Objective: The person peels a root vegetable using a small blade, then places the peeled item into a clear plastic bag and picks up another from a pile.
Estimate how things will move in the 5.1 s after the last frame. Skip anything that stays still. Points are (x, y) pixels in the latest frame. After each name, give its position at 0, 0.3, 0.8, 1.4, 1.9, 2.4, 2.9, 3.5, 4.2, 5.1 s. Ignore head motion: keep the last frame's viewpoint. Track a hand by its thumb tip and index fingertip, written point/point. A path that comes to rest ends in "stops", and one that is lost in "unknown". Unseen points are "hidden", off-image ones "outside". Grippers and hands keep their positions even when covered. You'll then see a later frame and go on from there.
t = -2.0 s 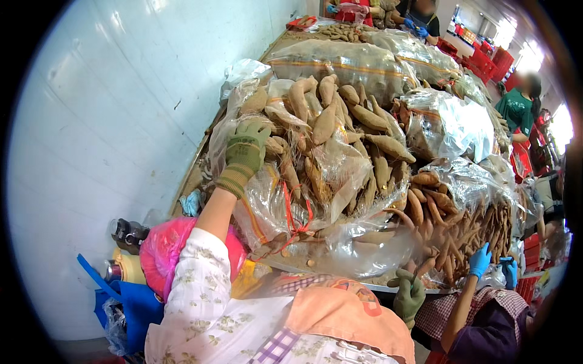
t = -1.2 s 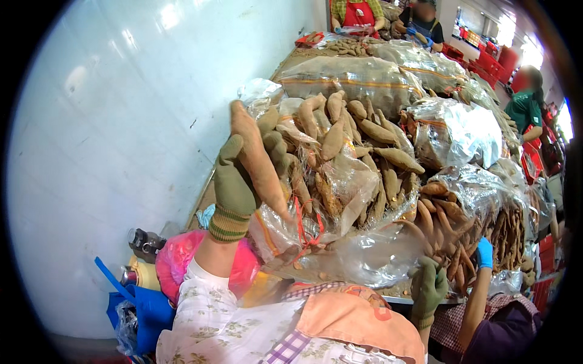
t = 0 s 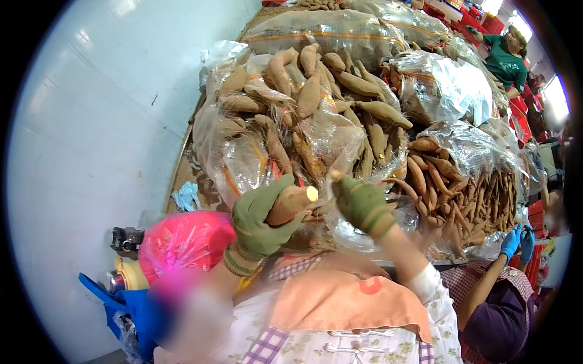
small knife with green handle: hidden (340, 179) (336, 204) (340, 195) (344, 186) (350, 185) (356, 184) (349, 200) (344, 205) (350, 203)
long sweet potato: (289, 205) (273, 194) (286, 178) (315, 209) (306, 206) (306, 199) (322, 199) (317, 203) (324, 203) (293, 194)
left hand: (301, 215)/(291, 176) (294, 203)/(275, 171) (271, 162)/(291, 146) (329, 223)/(328, 191) (317, 207)/(322, 189) (315, 221)/(314, 180) (329, 224)/(333, 185) (327, 223)/(322, 187) (332, 227)/(322, 186) (295, 185)/(310, 181)
right hand: (337, 191)/(341, 187) (335, 189)/(338, 194) (321, 214)/(314, 223) (345, 196)/(342, 180) (352, 196)/(349, 183) (359, 183)/(364, 184) (334, 197)/(333, 177) (349, 212)/(343, 213) (344, 219)/(342, 217) (342, 232)/(342, 218)

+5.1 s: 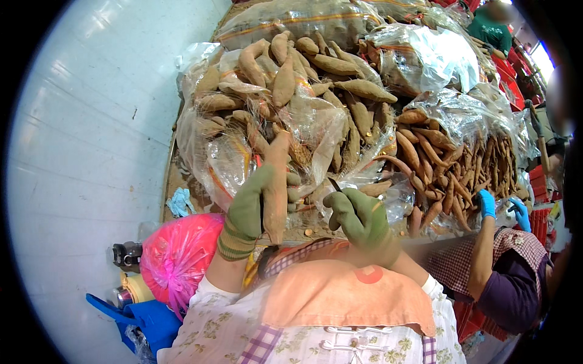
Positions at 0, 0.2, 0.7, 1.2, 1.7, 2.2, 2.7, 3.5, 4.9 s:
small knife with green handle: (336, 187) (329, 196) (320, 196) (325, 194) hidden hidden hidden hidden hidden
long sweet potato: (275, 187) (272, 177) (281, 169) (292, 165) (291, 170) (290, 173) (280, 171) (271, 167) (276, 172)
left hand: (275, 176)/(292, 170) (256, 154)/(282, 153) (257, 164)/(268, 153) (261, 180)/(261, 167) (289, 176)/(298, 152) (298, 176)/(318, 172) (279, 169)/(302, 162) (264, 160)/(287, 147) (274, 174)/(289, 155)
right hand: (331, 218)/(330, 204) (316, 212)/(316, 199) (304, 207)/(298, 199) (306, 214)/(309, 200) (305, 217)/(310, 186) (311, 210)/(314, 178) (318, 209)/(316, 185) (348, 186)/(333, 186) (339, 188)/(327, 189)

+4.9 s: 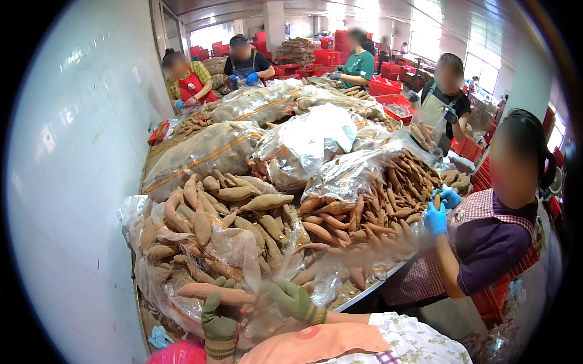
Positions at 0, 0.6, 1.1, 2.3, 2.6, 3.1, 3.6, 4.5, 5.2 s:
small knife with green handle: hidden (272, 283) (277, 283) (283, 274) (274, 280) (259, 292) (308, 281) (378, 258) (380, 272)
long sweet potato: (217, 294) (214, 296) (219, 295) (219, 301) (229, 299) (242, 305) (242, 312) (293, 294) (313, 295)
left hand: (215, 295)/(221, 279) (204, 296)/(215, 281) (207, 293)/(220, 281) (234, 310)/(231, 279) (243, 305)/(233, 287) (246, 314)/(244, 293) (247, 319)/(244, 300) (295, 313)/(292, 289) (313, 305)/(308, 291)
right hand: (268, 288)/(261, 292) (271, 289)/(262, 289) (276, 290)/(268, 287) (278, 282)/(273, 288) (275, 294)/(265, 284) (267, 298)/(258, 280) (278, 278)/(270, 271) (372, 264)/(365, 262) (374, 278)/(367, 277)

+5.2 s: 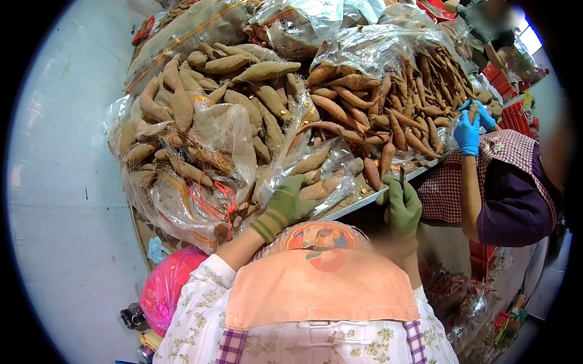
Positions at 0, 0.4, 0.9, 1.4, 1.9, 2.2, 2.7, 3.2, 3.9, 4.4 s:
small knife with green handle: (402, 177) (358, 175) hidden hidden hidden hidden hidden hidden hidden hidden
long sweet potato: (319, 189) (305, 194) (297, 197) (297, 197) (297, 197) (297, 197) (297, 197) (297, 197) (297, 197) hidden
slender tapered sweet potato: (189, 171) (189, 171) (192, 173) (194, 175) (170, 231) (215, 229) (215, 222) (214, 225) (242, 143) (209, 185)
left hand: (318, 202)/(313, 182) (301, 200)/(290, 188) (179, 163)/(189, 154) (201, 164)/(187, 170) (161, 205)/(175, 207) (209, 225)/(239, 222) (225, 247)/(228, 217) (223, 245)/(216, 216) (124, 248)/(108, 241) (202, 176)/(230, 154)
right hand: (394, 182)/(386, 179) (356, 183)/(353, 174) (362, 179)/(356, 171) (369, 179)/(363, 172) (377, 164)/(369, 162) (348, 158)/(340, 153) (250, 195)/(233, 178) (244, 176)/(233, 167) (268, 126)/(259, 129) (259, 200)/(241, 175)

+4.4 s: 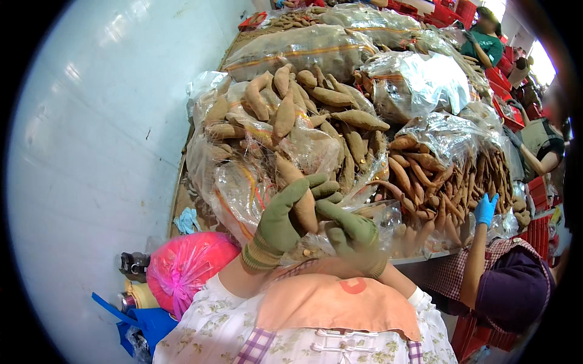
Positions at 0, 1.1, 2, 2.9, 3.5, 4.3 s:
small knife with green handle: hidden (375, 227) hidden hidden (353, 202) (352, 192)
slender tapered sweet potato: (298, 194) (369, 221) (355, 228) hidden hidden hidden
plump sweet potato: (284, 116) (284, 116) (284, 116) (272, 121) (320, 205) (303, 179)
left hand: (302, 185)/(326, 178) (354, 241)/(373, 211) (353, 227)/(361, 212) (275, 113)/(272, 108) (329, 222)/(329, 188) (290, 164)/(315, 157)
right hand: (335, 225)/(331, 199) (356, 228)/(363, 218) (394, 338)/(392, 336) (404, 243)/(401, 232) (360, 217)/(359, 194) (352, 199)/(341, 201)

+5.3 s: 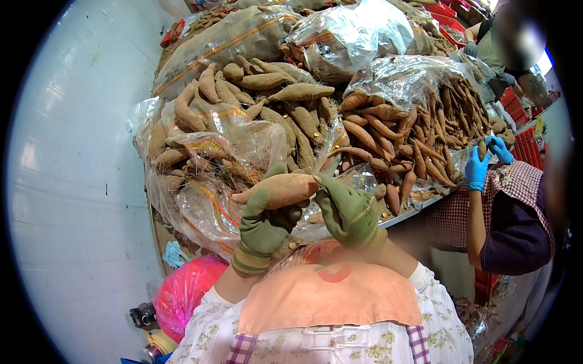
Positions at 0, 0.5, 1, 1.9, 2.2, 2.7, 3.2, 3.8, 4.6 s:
small knife with green handle: (319, 183) (342, 164) (371, 168) (394, 196) (393, 191) (395, 196) (391, 193) (349, 154) (339, 164)
plump sweet potato: (278, 191) (272, 192) (282, 187) (320, 203) (315, 205) stops
curved dirt-covered sweet potato: (305, 153) (305, 153) (305, 153) (305, 153) (305, 153) (309, 153) (300, 160) (291, 159) (290, 191)
left hand: (260, 193)/(280, 168) (241, 187)/(276, 167) (284, 197)/(297, 176) (327, 214)/(320, 193) (305, 153)/(306, 141) (309, 162)/(313, 142) (308, 165)/(307, 150) (249, 174)/(259, 151) (308, 206)/(296, 172)
right hand: (323, 199)/(317, 175) (345, 168)/(343, 162) (365, 175)/(353, 175) (388, 199)/(380, 196) (386, 197)/(378, 195) (388, 204)/(381, 201) (385, 199)/(378, 196) (353, 160)/(335, 163) (331, 179)/(321, 171)

